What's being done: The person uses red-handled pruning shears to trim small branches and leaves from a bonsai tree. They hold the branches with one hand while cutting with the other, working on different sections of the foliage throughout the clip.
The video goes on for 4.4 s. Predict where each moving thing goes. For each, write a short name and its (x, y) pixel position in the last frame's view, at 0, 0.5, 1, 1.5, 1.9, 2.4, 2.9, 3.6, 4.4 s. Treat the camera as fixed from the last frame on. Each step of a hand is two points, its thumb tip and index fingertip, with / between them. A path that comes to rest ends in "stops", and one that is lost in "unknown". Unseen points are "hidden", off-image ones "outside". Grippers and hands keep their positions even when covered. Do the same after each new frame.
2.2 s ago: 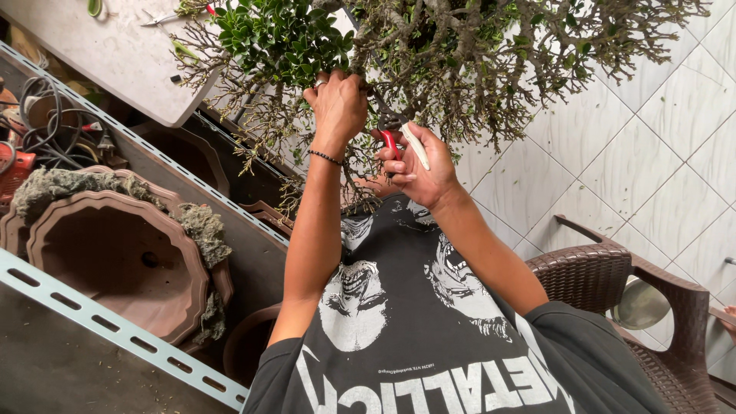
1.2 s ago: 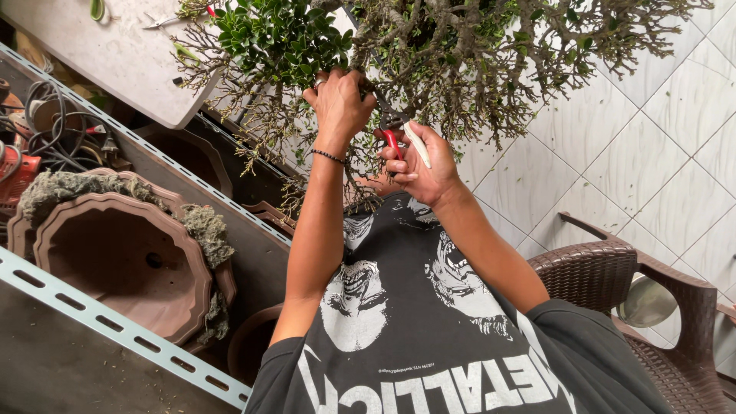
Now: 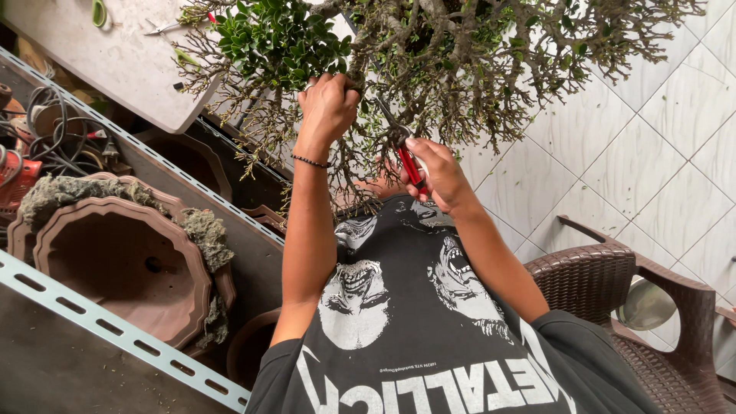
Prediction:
red and white handled pruning shears: (401, 141) (396, 139) (387, 135) (386, 134) (386, 134) (390, 133) (384, 126) (384, 129) (378, 128)
right hand: (408, 143)/(406, 156) (406, 141)/(400, 158) (396, 135)/(388, 152) (398, 133)/(388, 152) (394, 137)/(385, 142) (405, 134)/(394, 146) (395, 125)/(386, 138) (396, 128)/(388, 142) (385, 129)/(383, 144)

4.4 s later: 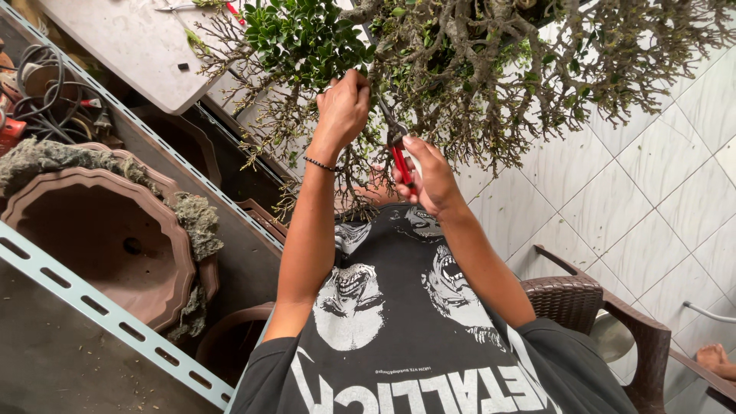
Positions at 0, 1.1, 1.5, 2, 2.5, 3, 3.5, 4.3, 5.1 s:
red and white handled pruning shears: (397, 137) (410, 157) (423, 183) (423, 187) (424, 192) (429, 186) (410, 166) (389, 151) (393, 154)
left hand: (362, 88)/(366, 97) (367, 73)/(371, 79) (325, 137)/(320, 154) (377, 110)/(383, 118) (392, 113)/(393, 126) (357, 134)/(359, 143) (359, 99)/(345, 122) (364, 112)/(354, 113) (357, 113)/(349, 115)
right hand: (404, 139)/(399, 153) (418, 161)/(413, 173) (430, 183)/(418, 191) (431, 189)/(423, 201) (432, 196)/(424, 206) (439, 188)/(427, 202) (404, 171)/(423, 148) (384, 156)/(395, 138) (393, 151)/(388, 156)

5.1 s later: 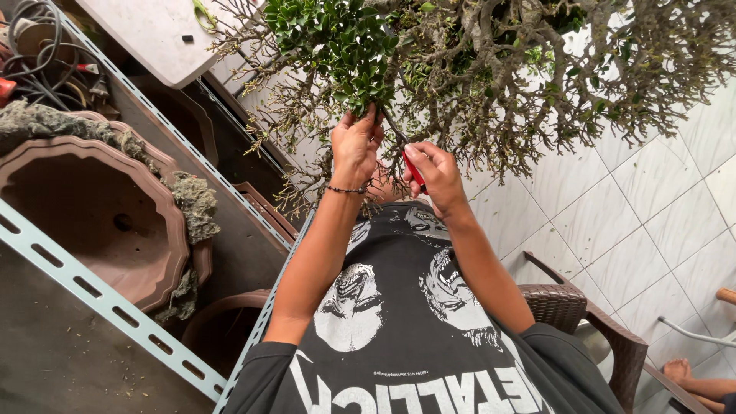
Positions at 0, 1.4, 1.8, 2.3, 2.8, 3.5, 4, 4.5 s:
red and white handled pruning shears: (407, 152) (402, 146) (401, 144) (397, 138) (397, 143) (409, 142) (402, 150) (402, 156)
left hand: (372, 105)/(363, 106) (372, 108)/(362, 105) (368, 110)/(361, 106) (367, 111)/(360, 107) (366, 111)/(361, 109) (371, 124)/(368, 118) (386, 105)/(389, 88) (376, 100)/(375, 85)
right hand: (408, 149)/(401, 153) (399, 142)/(398, 147) (408, 138)/(400, 150) (402, 132)/(398, 146) (406, 138)/(395, 153) (420, 139)/(406, 147) (411, 148)/(398, 163) (411, 153)/(402, 168)

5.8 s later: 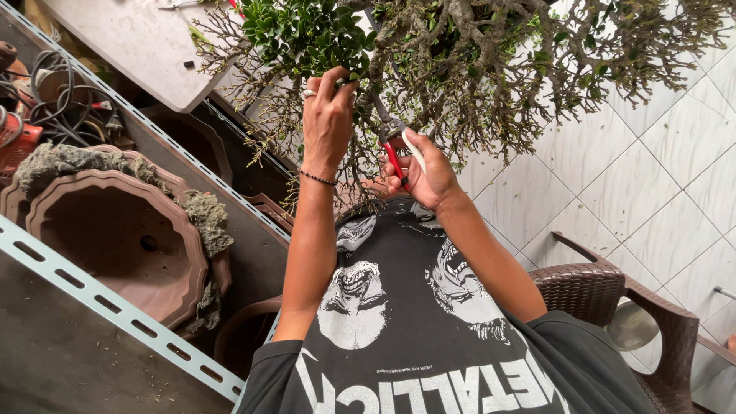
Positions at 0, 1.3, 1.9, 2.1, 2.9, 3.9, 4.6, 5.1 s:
red and white handled pruning shears: (392, 133) (393, 147) (391, 135) (398, 139) (394, 160) (391, 157) (385, 150) (390, 145)
left hand: (353, 91)/(354, 85) (352, 89)/(353, 87) (351, 90)/(353, 87) (329, 103)/(334, 96) (359, 113)/(356, 113) (363, 115)/(361, 111) (363, 115)/(360, 111) (355, 116)/(353, 111)
right hand: (406, 134)/(390, 143) (393, 143)/(391, 159) (389, 133)/(393, 145) (397, 137)/(397, 152) (384, 164)/(395, 159) (384, 159)/(392, 161) (381, 150)/(384, 157) (401, 141)/(391, 155)

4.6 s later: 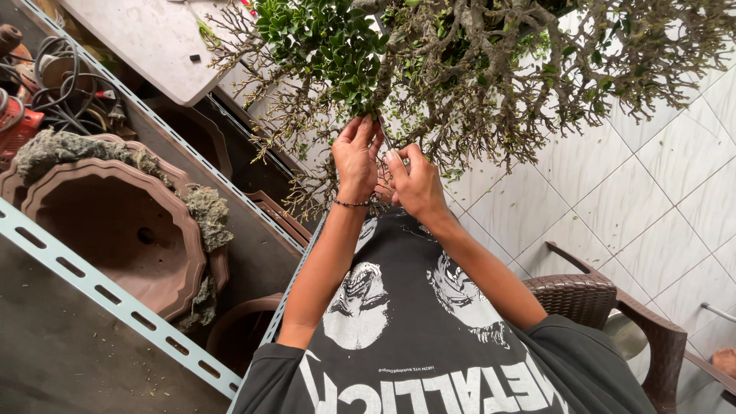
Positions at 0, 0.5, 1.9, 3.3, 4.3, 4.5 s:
red and white handled pruning shears: (392, 153) (397, 148) (396, 147) (411, 152) (403, 157) (402, 160)
right hand: (389, 153)/(391, 160) (409, 145)/(398, 158) (411, 143)/(394, 157) (418, 147)/(411, 157) (404, 154)/(404, 166) (403, 157)/(401, 168)

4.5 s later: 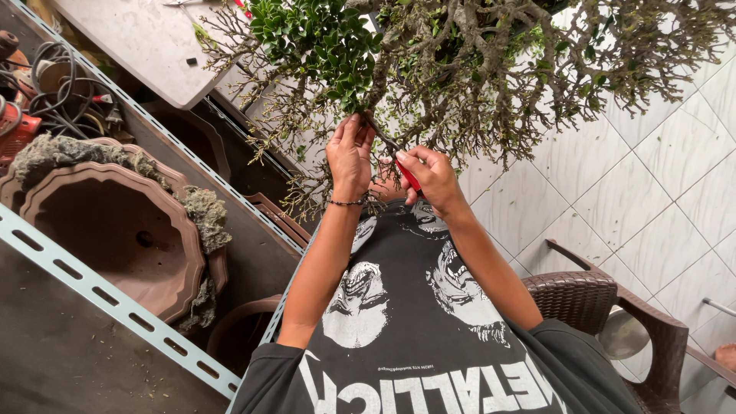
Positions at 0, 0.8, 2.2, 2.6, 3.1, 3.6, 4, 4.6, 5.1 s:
red and white handled pruning shears: (398, 158) (393, 151) (379, 141) (381, 139) (373, 138) (376, 140) (389, 140) (400, 147) (380, 142)
left hand: (355, 116)/(355, 113) (357, 117)/(356, 116) (352, 97)/(348, 91) (345, 105)/(345, 101) (343, 105)/(344, 101) (340, 107)/(345, 104) (340, 121)/(344, 115) (344, 106)/(344, 103) (335, 104)/(336, 97)
right hand: (399, 154)/(397, 165) (392, 151)/(391, 155) (377, 144)/(381, 148) (381, 142)/(382, 150) (380, 135)/(372, 147) (378, 140)/(380, 152) (389, 141)/(389, 152) (411, 148)/(402, 158) (396, 137)/(381, 154)

